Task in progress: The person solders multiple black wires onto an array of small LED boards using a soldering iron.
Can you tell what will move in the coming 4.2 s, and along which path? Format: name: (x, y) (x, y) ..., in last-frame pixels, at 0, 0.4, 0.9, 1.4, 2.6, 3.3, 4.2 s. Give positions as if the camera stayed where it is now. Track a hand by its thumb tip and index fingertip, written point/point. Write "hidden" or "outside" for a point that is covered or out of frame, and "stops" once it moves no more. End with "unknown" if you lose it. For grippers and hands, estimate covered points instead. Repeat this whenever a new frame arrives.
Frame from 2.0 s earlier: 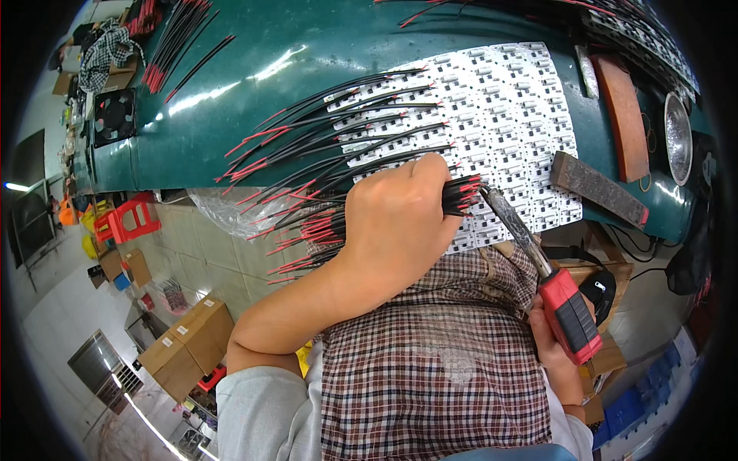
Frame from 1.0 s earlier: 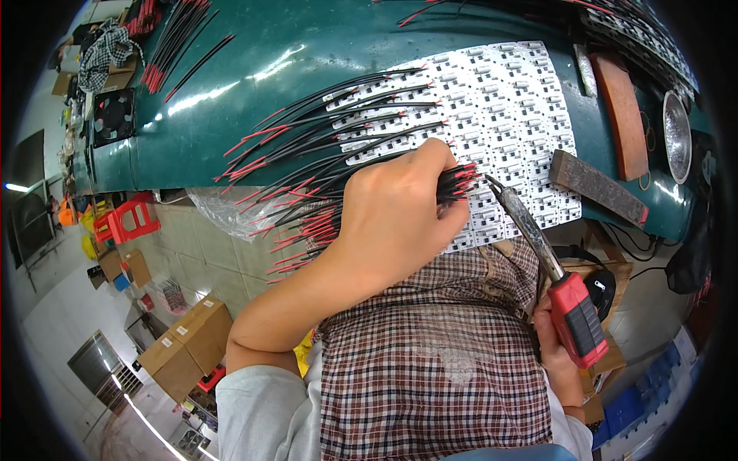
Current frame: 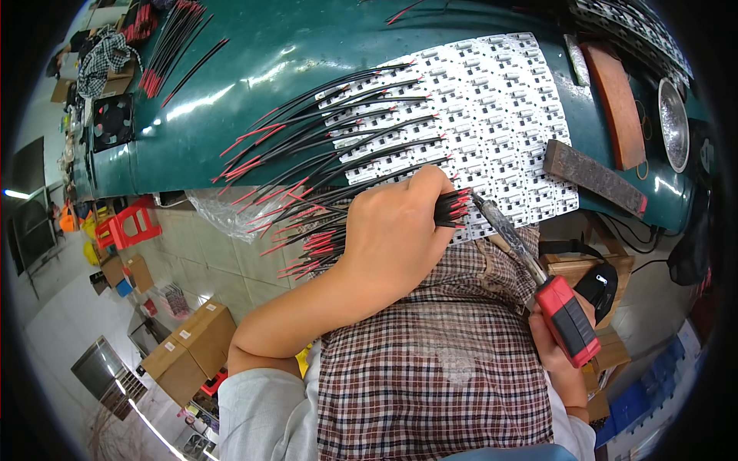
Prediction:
bundle of black wires with red tips: (445, 209) (446, 207) (448, 198) (452, 206) (427, 178) (440, 208) (447, 209)
left hand: (447, 208)/(438, 200) (447, 205)/(440, 195) (444, 205)/(444, 187) (440, 209)/(440, 195) (431, 169)/(423, 157) (449, 207)/(434, 203) (444, 210)/(433, 204)

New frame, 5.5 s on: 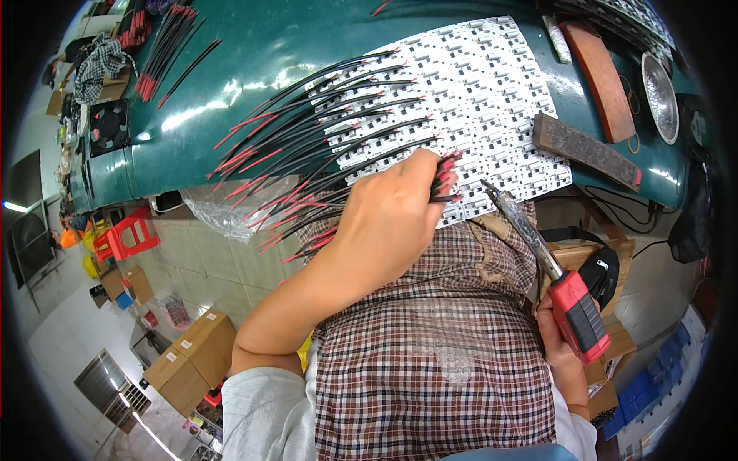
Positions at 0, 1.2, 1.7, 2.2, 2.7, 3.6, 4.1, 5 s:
red-handled soldering iron: (564, 288) (543, 291) (539, 283) (539, 287) (554, 288) (585, 216) (578, 175) (579, 181)
bundle of black wires with red tips: (441, 179) (442, 208) (446, 205) (445, 200) (446, 196) (373, 60) (407, 73) (431, 74)
left hand: (432, 188)/(432, 172) (448, 208)/(436, 199) (449, 206)/(436, 198) (450, 207)/(435, 197) (448, 208)/(431, 197) (389, 58)/(377, 51) (423, 79)/(402, 68) (430, 87)/(412, 74)
right hand: (532, 318)/(543, 300) (521, 316)/(533, 298) (517, 314)/(529, 298) (519, 313)/(531, 300) (527, 310)/(541, 297) (552, 262)/(561, 239) (547, 229)/(553, 199) (551, 237)/(560, 211)

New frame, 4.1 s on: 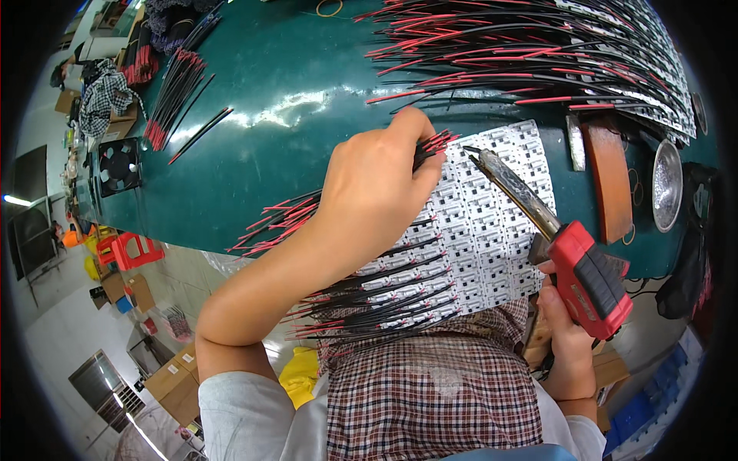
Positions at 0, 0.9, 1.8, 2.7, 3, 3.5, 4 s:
red-handled soldering iron: (570, 244) (569, 253) (559, 263) (589, 268) (573, 278) (558, 272) (562, 279)
bundle of black wires with red tips: (424, 150) (447, 152) (452, 151) (430, 123) (446, 188) (451, 183) (456, 179)
left hand: (439, 158)/(419, 144) (445, 166)/(428, 151) (452, 164)/(432, 153) (426, 135)/(420, 123) (447, 189)/(436, 181) (447, 189)/(435, 178) (450, 186)/(438, 173)
right hand: (536, 291)/(545, 265) (539, 300)/(549, 278) (540, 302)/(549, 282) (550, 310)/(565, 286) (539, 321)/(551, 294) (535, 308)/(542, 291) (535, 316)/(546, 293)

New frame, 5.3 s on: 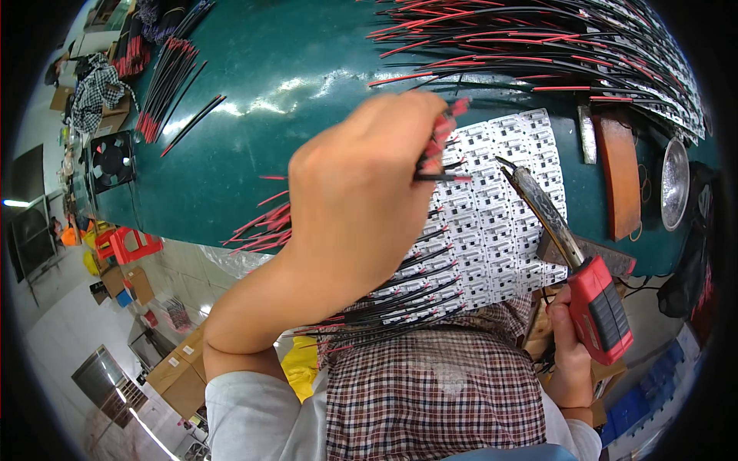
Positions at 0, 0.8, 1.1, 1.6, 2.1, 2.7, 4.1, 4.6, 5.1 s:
red-handled soldering iron: (585, 275) (556, 277) (566, 278) (559, 276) (575, 280) (576, 288) (565, 284) (558, 285) (575, 283)
bundle of black wires with red tips: (436, 141) (457, 187) (460, 185) (458, 171) (454, 165) (447, 202) (466, 196) (461, 185) (459, 178)
left hand: (442, 131)/(437, 115) (450, 190)/(439, 180) (450, 190)/(442, 180) (459, 179)/(446, 168) (463, 174)/(445, 164) (452, 191)/(447, 175) (456, 197)/(450, 186) (460, 186)/(449, 178) (461, 184)/(451, 173)

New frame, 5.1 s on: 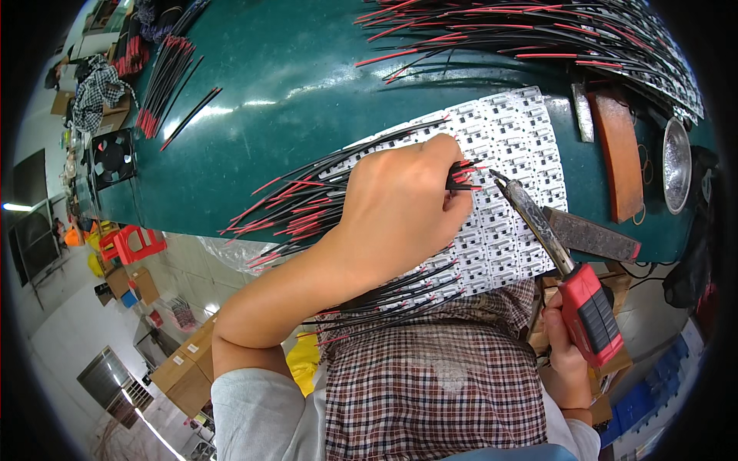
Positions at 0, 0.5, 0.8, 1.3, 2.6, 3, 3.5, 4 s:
red-handled soldering iron: (577, 281) (580, 286) (568, 291) (556, 287) (574, 287) (586, 291) (584, 285) (587, 297)
bundle of black wires with red tips: (457, 175) (435, 151) (451, 209) (461, 202) (464, 196) (199, 211) (179, 180) (428, 207)
left hand: (459, 181)/(448, 170) (445, 150)/(438, 137) (460, 201)/(448, 195) (461, 198)/(446, 196) (457, 195)/(452, 189) (203, 130)/(245, 115) (165, 141)/(180, 125) (443, 216)/(425, 204)
right hand: (541, 317)/(548, 303) (542, 319)/(550, 306) (537, 323)/(549, 304) (530, 318)/(540, 299) (538, 322)/(547, 309) (547, 315)/(553, 309) (545, 313)/(553, 307) (552, 323)/(562, 314)

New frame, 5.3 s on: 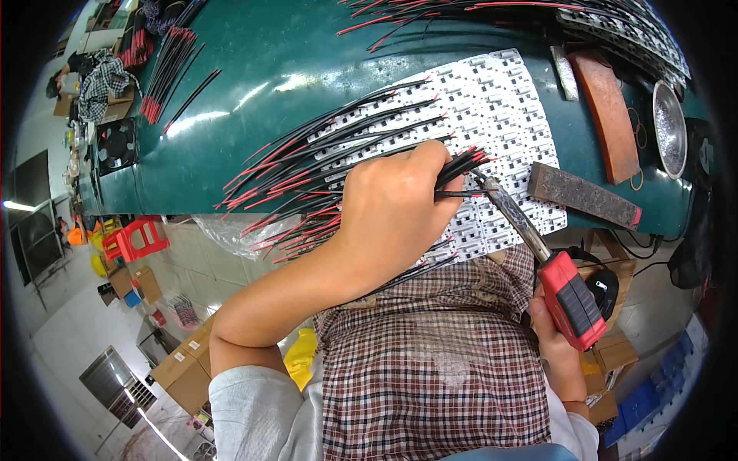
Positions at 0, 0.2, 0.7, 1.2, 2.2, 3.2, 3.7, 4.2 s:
red-handled soldering iron: (555, 271) (556, 273) (559, 277) (566, 279) (557, 291) (559, 291) (557, 294) (585, 255)
bundle of black wires with red tips: (452, 169) (456, 171) (455, 162) (461, 162) (455, 190) (458, 184) (460, 184) (474, 182)
left hand: (451, 184)/(435, 175) (455, 182)/(437, 175) (449, 183)/(441, 172) (450, 185)/(439, 175) (457, 199)/(441, 192) (453, 198)/(444, 189) (452, 202)/(445, 191) (454, 198)/(452, 183)

